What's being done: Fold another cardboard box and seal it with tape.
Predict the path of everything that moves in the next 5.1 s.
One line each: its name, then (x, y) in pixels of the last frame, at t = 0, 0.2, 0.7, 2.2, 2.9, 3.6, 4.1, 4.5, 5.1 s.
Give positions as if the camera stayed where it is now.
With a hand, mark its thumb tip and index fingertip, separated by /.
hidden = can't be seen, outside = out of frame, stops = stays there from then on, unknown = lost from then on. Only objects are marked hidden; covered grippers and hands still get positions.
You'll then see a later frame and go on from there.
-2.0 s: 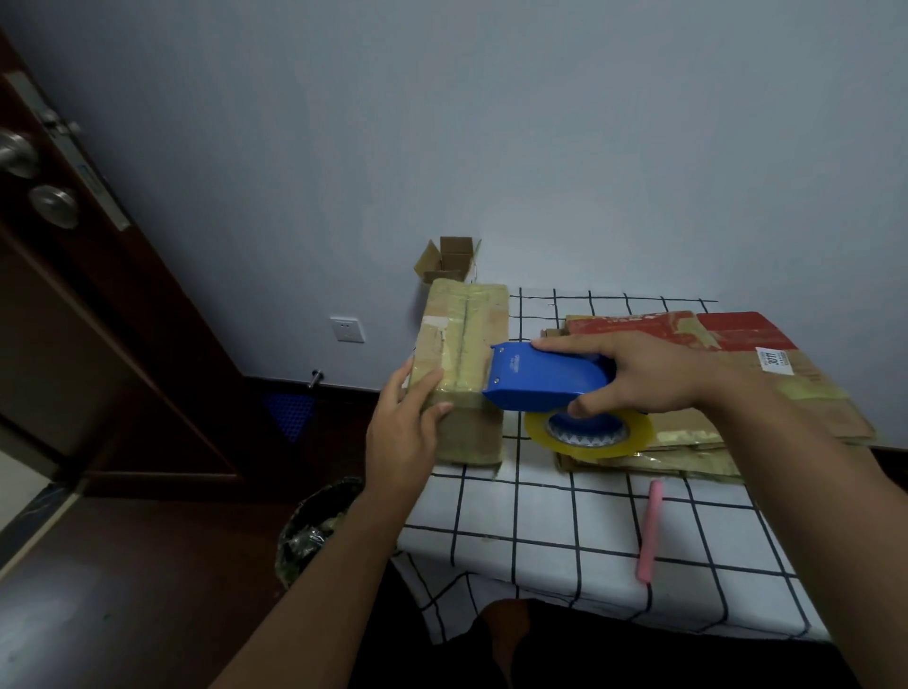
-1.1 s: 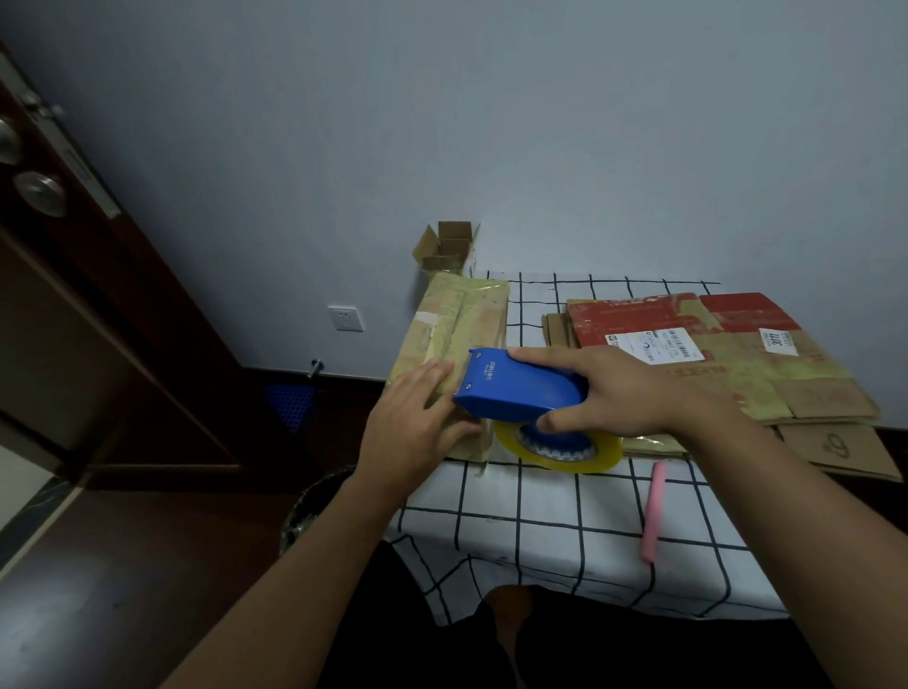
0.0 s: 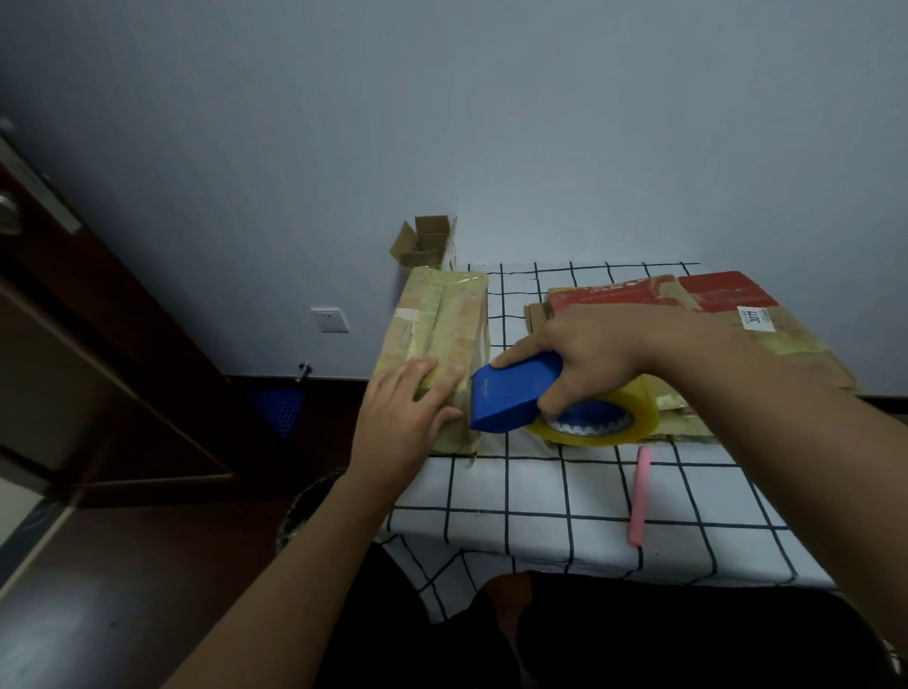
taped brown cardboard box: (437, 341) (434, 340) (434, 340) (424, 357) (425, 356) (426, 359) (426, 359) (427, 359) (428, 375)
blue tape dispenser with yellowish tape roll: (556, 401) (580, 424) (524, 442) (450, 259) (438, 270) stops
left hand: (455, 405)/(449, 369) (453, 406)/(444, 370) (462, 386)/(451, 385) (451, 410)/(434, 372) (473, 391)/(430, 385) (451, 390)/(435, 377) (449, 398)/(434, 378) (456, 395)/(436, 377) (402, 392)/(399, 368)
right hand: (534, 405)/(485, 357) (540, 427)/(506, 388) (528, 454)/(511, 399) (446, 278)/(465, 194) (434, 285)/(445, 207) stops

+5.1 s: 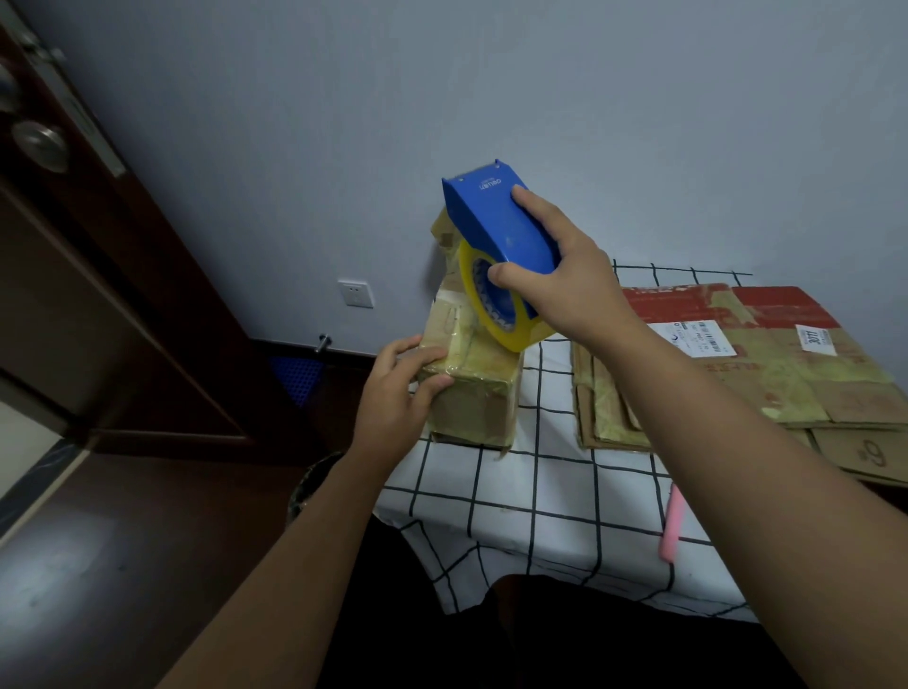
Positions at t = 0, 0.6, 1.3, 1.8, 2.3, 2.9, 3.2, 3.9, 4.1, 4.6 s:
blue tape dispenser with yellowish tape roll: (501, 251) (498, 252) (496, 253) (495, 253) (492, 255) (486, 256) (509, 248) (551, 258) stops
left hand: (444, 377)/(442, 352) (421, 372)/(425, 339) (407, 372)/(416, 368) (413, 389)/(424, 381) (420, 373)/(414, 372) (420, 368)/(416, 384) (420, 373)/(416, 354) (405, 368)/(402, 356) (406, 372)/(417, 366) (468, 363)/(438, 359)
right hand: (496, 265)/(516, 185) (492, 265)/(512, 184) (490, 266)/(508, 185) (487, 268)/(507, 186) (486, 268)/(502, 189) (482, 271)/(499, 189) (500, 270)/(528, 180) (544, 274)/(579, 193) stops

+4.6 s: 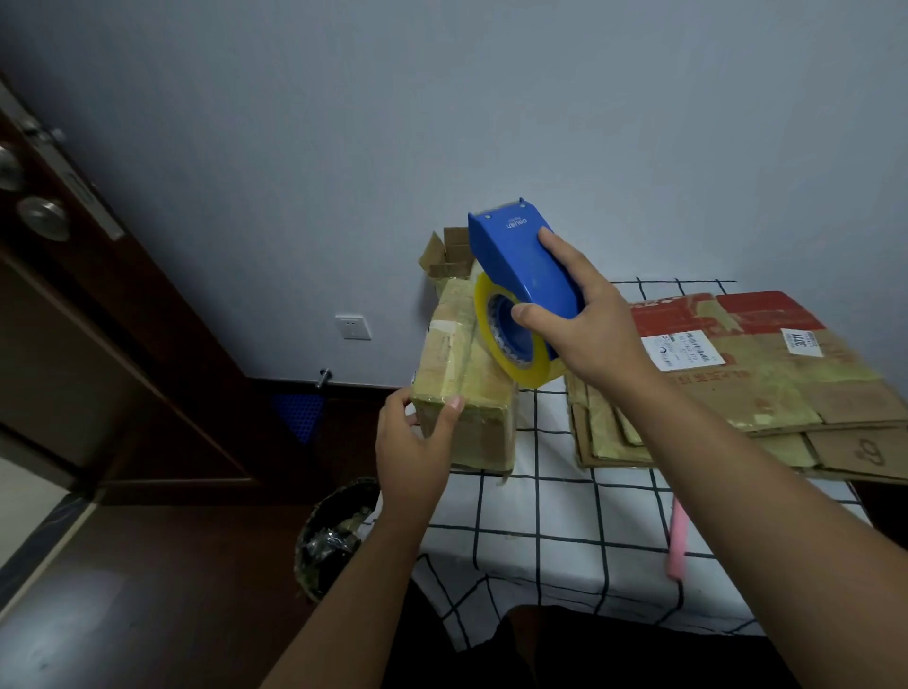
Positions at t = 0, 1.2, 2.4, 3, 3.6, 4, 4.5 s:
taped brown cardboard box: (464, 378) (467, 398) (514, 393) stops
blue tape dispenser with yellowish tape roll: (522, 290) (653, 446) (663, 458) (592, 455) (598, 503) (619, 486) (645, 452)
left hand: (457, 395)/(429, 392) (406, 413)/(445, 368) (496, 443)/(499, 381) (491, 415)/(503, 419) (511, 448)/(509, 461) (506, 438)/(499, 452) (459, 403)/(460, 423)
right hand: (518, 305)/(543, 225) (634, 473)/(683, 398) (725, 508)/(684, 380) (633, 504)/(591, 384) (608, 560)/(583, 446) (623, 538)/(586, 404) (650, 489)/(600, 370)

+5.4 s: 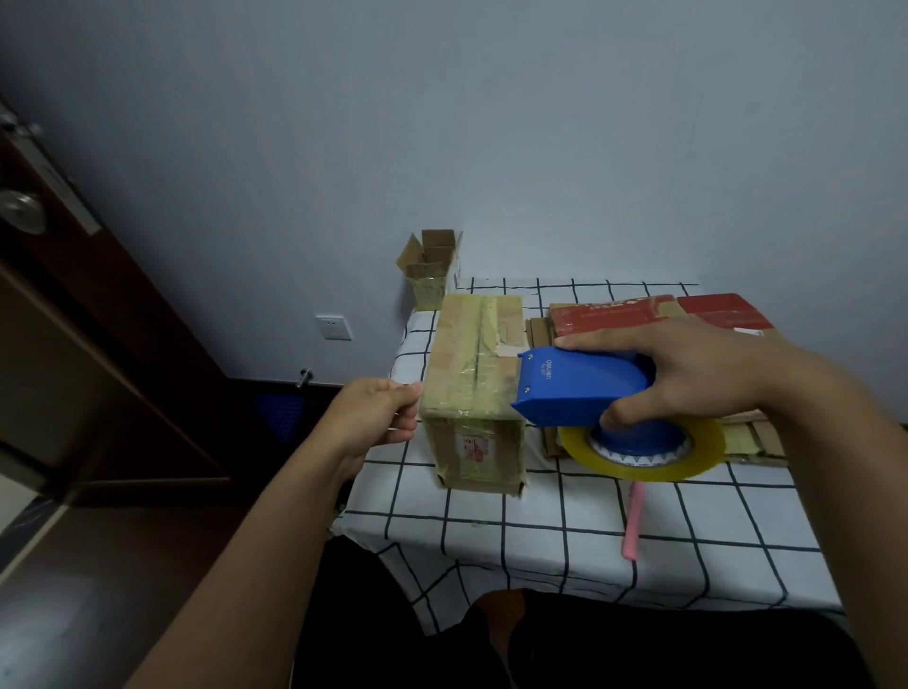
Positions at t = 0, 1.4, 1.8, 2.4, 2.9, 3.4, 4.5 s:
taped brown cardboard box: (475, 388) (463, 363) (429, 363) (443, 364) (435, 365) (442, 356) (413, 385)
blue tape dispenser with yellowish tape roll: (613, 406) (573, 416) (535, 424) (571, 425) (577, 445) (546, 446) (475, 304)
left hand: (419, 385)/(415, 408) (466, 434)/(476, 381) (460, 430)/(460, 390) (465, 425)/(468, 391) (481, 417)/(467, 393) (468, 409)/(462, 407) (430, 426)/(381, 377)
right hand: (598, 420)/(555, 342) (568, 432)/(539, 350) (530, 445)/(504, 362) (560, 435)/(513, 373) (561, 454)/(552, 380) (535, 469)/(562, 398) (468, 309)/(492, 231)

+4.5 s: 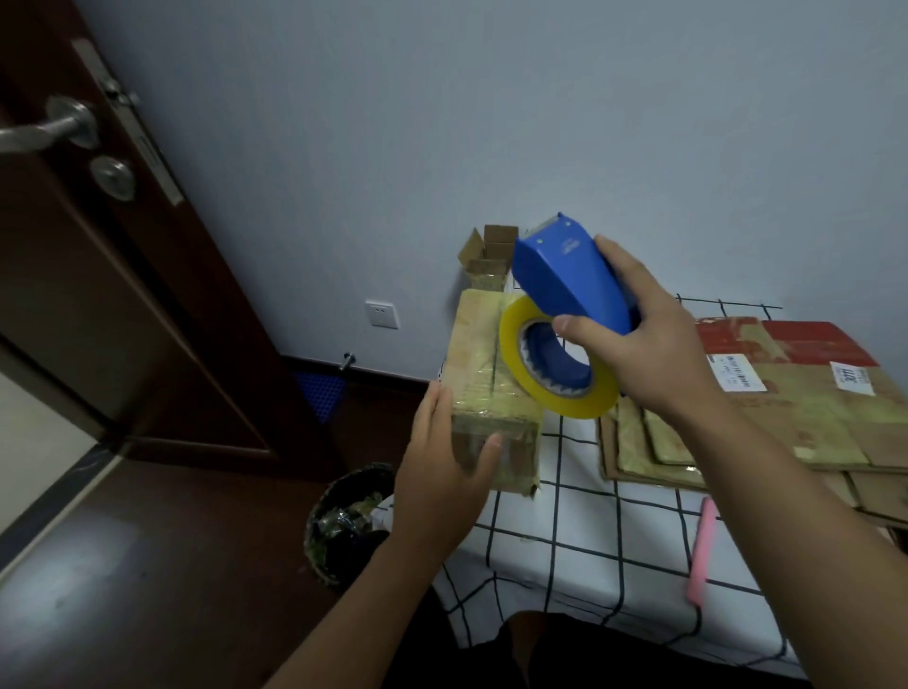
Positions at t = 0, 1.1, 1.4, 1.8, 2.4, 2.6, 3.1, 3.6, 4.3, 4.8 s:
blue tape dispenser with yellowish tape roll: (567, 313) (573, 316) (570, 316) (573, 318) (573, 319) (575, 319) (573, 320) (570, 320) (584, 320) (586, 318)
left hand: (500, 437)/(449, 378) (452, 420)/(446, 404) (454, 415)/(445, 402) (452, 419)/(445, 403) (438, 421)/(443, 409) (432, 422)/(443, 408) (432, 417)/(442, 408) (448, 427)/(444, 406) (495, 428)/(473, 395) (527, 423)/(500, 404)

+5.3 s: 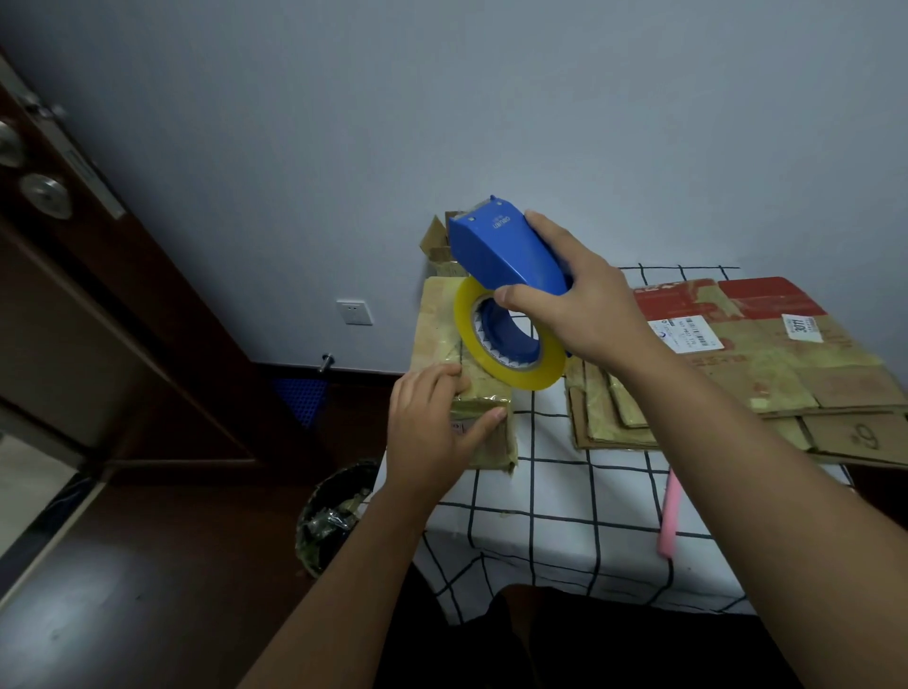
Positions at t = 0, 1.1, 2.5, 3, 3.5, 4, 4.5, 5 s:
taped brown cardboard box: (460, 369) (461, 362) (396, 284) (468, 280) (466, 310) (473, 294) (486, 260) (593, 220)
blue tape dispenser with yellowish tape roll: (509, 290) (579, 327) (540, 476) stops
left hand: (501, 407)/(462, 387) (513, 409)/(478, 376) (426, 354)/(410, 316) (463, 330)/(403, 296) (431, 360)/(374, 306) (375, 346)/(400, 344) (410, 356)/(395, 322) (544, 287)/(524, 243)
right hand: (504, 285)/(531, 208) (564, 322)/(607, 255) (531, 310)/(536, 331) (502, 336)/(517, 270) (525, 248)/(536, 218) (548, 289)/(555, 262) (564, 320)/(571, 283) (609, 260)/(666, 233)

